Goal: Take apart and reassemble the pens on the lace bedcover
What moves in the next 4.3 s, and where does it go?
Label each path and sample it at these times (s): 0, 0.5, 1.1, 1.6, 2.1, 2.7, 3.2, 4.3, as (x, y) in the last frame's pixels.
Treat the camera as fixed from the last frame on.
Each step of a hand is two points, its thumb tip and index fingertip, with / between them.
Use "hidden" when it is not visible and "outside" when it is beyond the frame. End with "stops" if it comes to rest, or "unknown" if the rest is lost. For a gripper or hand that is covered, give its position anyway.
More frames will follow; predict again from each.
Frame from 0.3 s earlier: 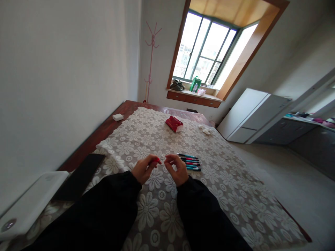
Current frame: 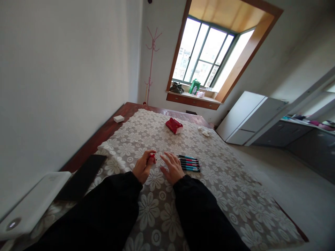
red pen barrel: (152, 158) (154, 161) (158, 165) (153, 162) (154, 167) (154, 161) stops
thin pen ink refill: hidden hidden hidden hidden (165, 164) (158, 156) (154, 155) (156, 157)
left hand: (153, 158)/(156, 153) (157, 162)/(159, 161) (160, 168)/(162, 163) (157, 161)/(158, 163) (162, 169)/(163, 169) (160, 164)/(159, 164) stops
right hand: (163, 167)/(161, 157) (164, 166)/(162, 167) (165, 163)/(164, 162) (179, 155)/(179, 155) (170, 161)/(169, 161) (165, 166)/(165, 159) (161, 168)/(163, 165) (160, 170)/(160, 166)

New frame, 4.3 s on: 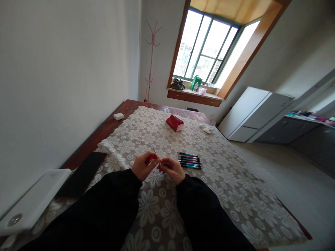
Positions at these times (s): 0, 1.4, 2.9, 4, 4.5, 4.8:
red pen barrel: (151, 159) (151, 158) (163, 165) (157, 162) (154, 160) (157, 163)
thin pen ink refill: (156, 154) (157, 152) (174, 155) (173, 149) (164, 155) (165, 158)
left hand: (158, 160)/(158, 160) (160, 160)/(158, 159) (165, 170)/(170, 166) (163, 166)/(164, 163) (161, 163)/(161, 163) (161, 165)/(161, 166)
right hand: (160, 167)/(160, 163) (159, 168)/(160, 163) (165, 162)/(165, 161) (165, 163)/(165, 162) (161, 166)/(161, 163) (169, 160)/(169, 156)

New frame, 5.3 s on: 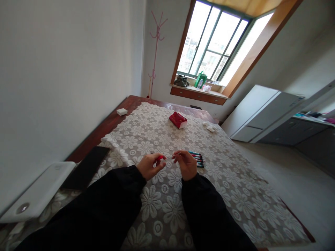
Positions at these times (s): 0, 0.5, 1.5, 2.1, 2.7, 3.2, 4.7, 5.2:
red pen barrel: (161, 158) (162, 160) (166, 161) (166, 163) (166, 163) (165, 162) (151, 147) (152, 148)
black pen grip section: (155, 153) (155, 153) (155, 153) (155, 153) (155, 153) (155, 153) (155, 153) (152, 162)
left hand: (165, 163)/(166, 161) (162, 165)/(169, 157) (167, 169)/(167, 160) (166, 166)/(168, 163) (166, 166)/(168, 163) (166, 165)/(168, 162) (151, 149)/(152, 145) (153, 149)/(153, 147)
right hand: (176, 154)/(175, 154) (179, 154)/(178, 154) (174, 154)/(173, 155) (174, 156)/(173, 156) (177, 155)/(175, 155) (174, 156)/(173, 157) (158, 168)/(156, 161) (158, 169)/(156, 167)

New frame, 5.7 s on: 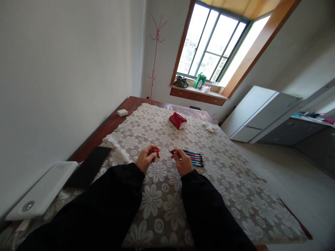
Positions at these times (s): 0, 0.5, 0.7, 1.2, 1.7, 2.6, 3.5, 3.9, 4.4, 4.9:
red pen barrel: (157, 151) (160, 156) (160, 156) (160, 156) (160, 157) (160, 157) (160, 156) (160, 157) (161, 159) (162, 162)
black pen grip section: (172, 152) (183, 149) (181, 148) (177, 150) (174, 151) (168, 155) (168, 156) (168, 156) (168, 158) (174, 159)
left hand: (158, 153)/(159, 151) (161, 158)/(163, 156) (161, 159)/(163, 157) (161, 159)/(163, 157) (161, 159)/(164, 157) (163, 160)/(165, 157) (163, 160)/(166, 157) (163, 159)/(166, 156) (164, 161)/(167, 161) (165, 160)/(167, 165)
right hand: (175, 155)/(172, 152) (184, 149)/(184, 147) (182, 150)/(182, 148) (179, 151)/(179, 149) (175, 153)/(176, 149) (169, 158)/(170, 155) (172, 155)/(172, 157) (170, 159)/(171, 158) (171, 158)/(176, 166) (172, 159)/(176, 166)

